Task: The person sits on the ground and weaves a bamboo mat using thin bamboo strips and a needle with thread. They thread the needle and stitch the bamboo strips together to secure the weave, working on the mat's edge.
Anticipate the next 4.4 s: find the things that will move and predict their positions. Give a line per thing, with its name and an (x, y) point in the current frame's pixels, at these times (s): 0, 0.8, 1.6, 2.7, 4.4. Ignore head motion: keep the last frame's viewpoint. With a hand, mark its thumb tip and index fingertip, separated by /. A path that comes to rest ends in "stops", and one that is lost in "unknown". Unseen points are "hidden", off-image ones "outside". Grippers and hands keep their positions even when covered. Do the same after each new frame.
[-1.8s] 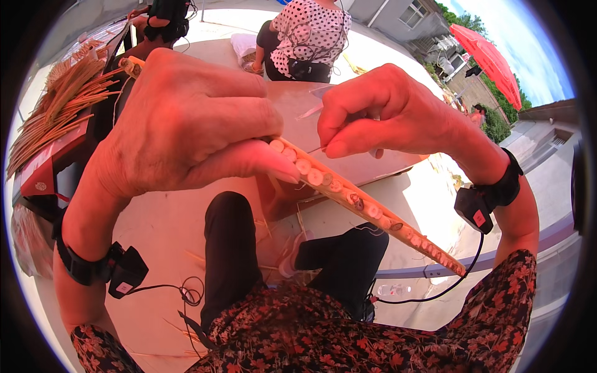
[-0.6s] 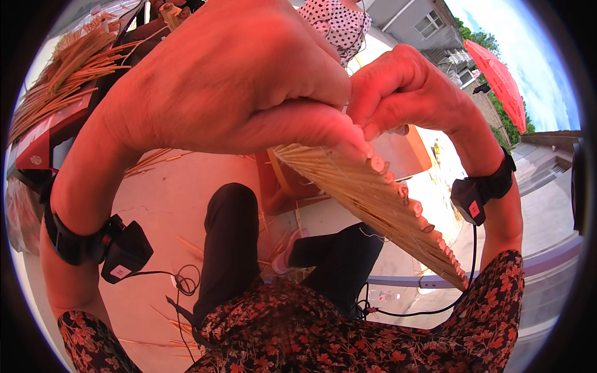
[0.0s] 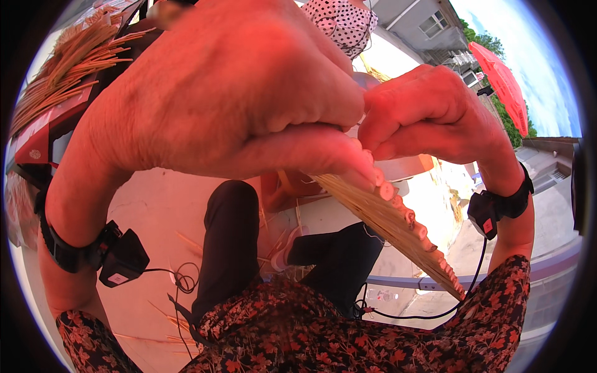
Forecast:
woven bamboo stalk mat: (366, 191) (337, 233) (365, 214) (372, 208) (371, 218)
left hand: (331, 195)/(331, 122) (291, 273)/(277, 184) (322, 234)/(326, 143) (328, 216)/(339, 135) (349, 252)/(331, 205)
right hand: (382, 156)/(378, 151) (363, 221)/(354, 216) (370, 190)/(358, 182) (377, 160)/(372, 159) (370, 346)/(361, 323)

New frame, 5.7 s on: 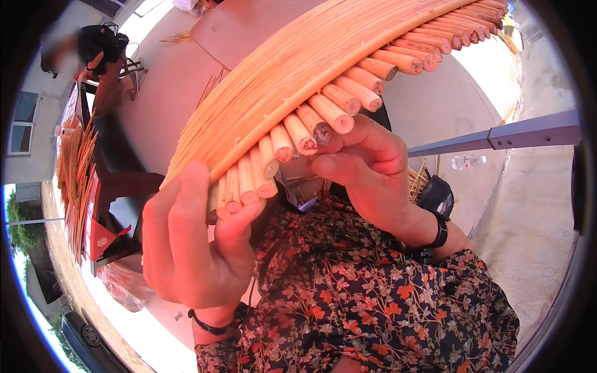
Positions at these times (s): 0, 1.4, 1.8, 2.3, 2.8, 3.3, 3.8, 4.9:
woven bamboo stalk mat: (303, 75) (264, 34) (281, 30) (248, 28) (187, 49) (235, 48) (248, 54) (246, 88)
sewing needle: hidden hidden (274, 235) (267, 204) (261, 177) (257, 154) hidden (318, 196)
left hand: (233, 188)/(195, 164) (197, 152)/(159, 147) (192, 163)/(167, 155) (173, 156)/(143, 151) (130, 175)/(126, 168) (168, 201)/(155, 182) (206, 204)/(173, 183) (256, 204)/(193, 178)
right hand: (317, 166)/(320, 158) (269, 184)/(286, 191) (300, 211)/(321, 230) (339, 239)/(338, 234) (294, 209)/(297, 209) (251, 168)/(243, 172) (237, 188)/(222, 176) (290, 213)/(289, 199)

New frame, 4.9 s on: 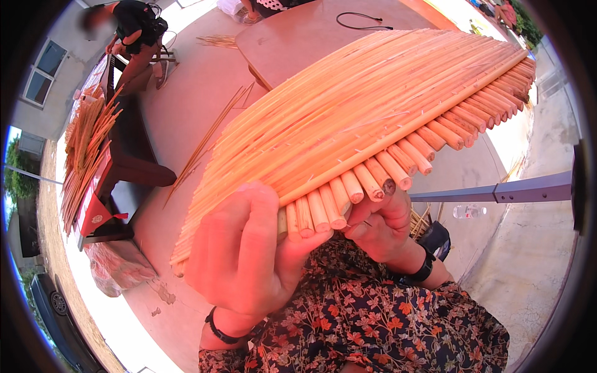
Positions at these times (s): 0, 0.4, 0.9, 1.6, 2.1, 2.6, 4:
woven bamboo stalk mat: (336, 121) (342, 130) (345, 142) (348, 126) (341, 109) (321, 80) (330, 78)
left hand: (323, 222)/(263, 187) (333, 233)/(278, 199) (347, 237)/(297, 208) (337, 210)/(297, 180) (343, 170)/(319, 144) (323, 131)/(315, 110) (269, 255)/(264, 251)
right hand: (340, 234)/(342, 222) (341, 236)/(341, 228) (349, 239)/(349, 225) (340, 219)/(337, 203) (350, 173)/(344, 163) (348, 161)/(346, 161) (362, 181)/(361, 181)

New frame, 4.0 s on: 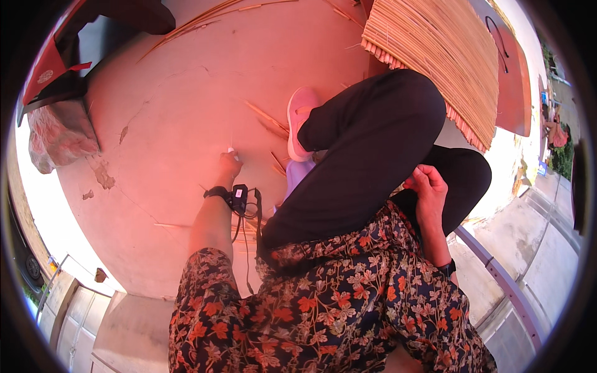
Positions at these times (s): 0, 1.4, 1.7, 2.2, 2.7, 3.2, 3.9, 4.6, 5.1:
white thread spool on a stick: (231, 151) (182, 59) (192, 40) (369, 112) (375, 137) (354, 138) (363, 139) (319, 147) (217, 117)
left hand: (241, 161)/(236, 154) (189, 51)/(191, 55) (203, 30)/(208, 29) (407, 141)/(408, 101) (415, 154)/(405, 135) (396, 126)/(386, 136) (386, 118)/(392, 126) (335, 150)/(333, 131) (206, 118)/(220, 108)
right hand: (416, 170)/(414, 169) (400, 225)/(399, 217) (399, 225)/(397, 217) (401, 227)/(399, 220) (403, 208)/(401, 204) (454, 184)/(450, 180) (403, 167)/(406, 160) (454, 174)/(450, 175) (350, 189)/(346, 192)

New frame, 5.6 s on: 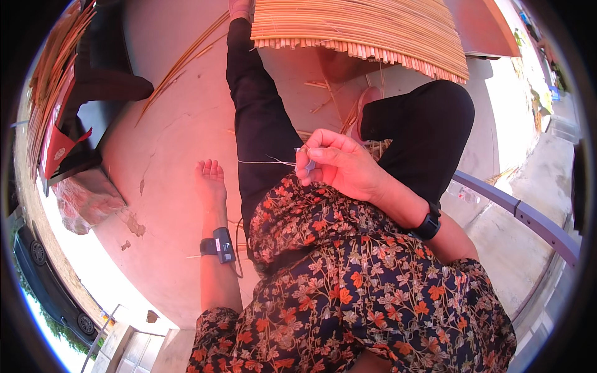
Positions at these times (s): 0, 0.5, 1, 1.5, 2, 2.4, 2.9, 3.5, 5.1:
sewing needle: hidden (346, 137) (371, 135) (369, 139) (371, 85) (371, 46) (367, 6) outside outside
left hand: (196, 164)/(203, 160) (329, 173)/(313, 113) (334, 144)/(334, 142) (330, 127)/(332, 127) (354, 162)/(362, 157) (423, 39)/(436, 39) outside outside outside
right hand: (316, 150)/(311, 155) (365, 142)/(357, 145) (380, 136)/(373, 139) (375, 145)/(374, 149) (382, 123)/(381, 129) (372, 11)/(368, 17) (364, 6)/(362, 8) outside outside

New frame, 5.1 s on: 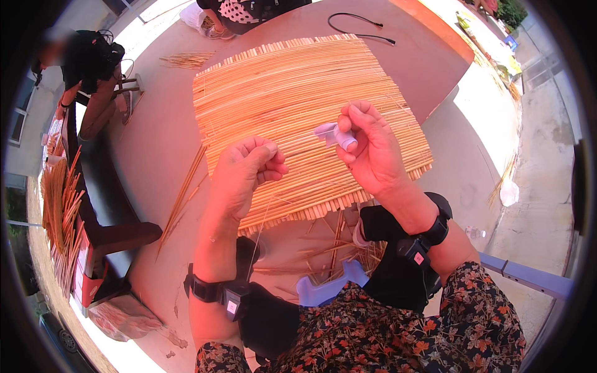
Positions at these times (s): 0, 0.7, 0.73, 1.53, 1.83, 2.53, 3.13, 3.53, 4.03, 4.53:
sewing needle: (347, 109) (325, 157) (324, 165) hidden hidden hidden hidden hidden hidden hidden
left hand: (273, 144)/(275, 153) (297, 161)/(298, 169) (302, 163)/(302, 170) (330, 165)/(330, 172) (333, 166)/(333, 172) (367, 185)/(365, 193) (367, 188)/(366, 196) (358, 182)/(359, 189) (355, 179)/(355, 186) (356, 179)/(357, 185)
right hand: (355, 109)/(349, 110) (335, 161)/(329, 160) (333, 169)/(327, 167) outside outside outside outside outside outside outside

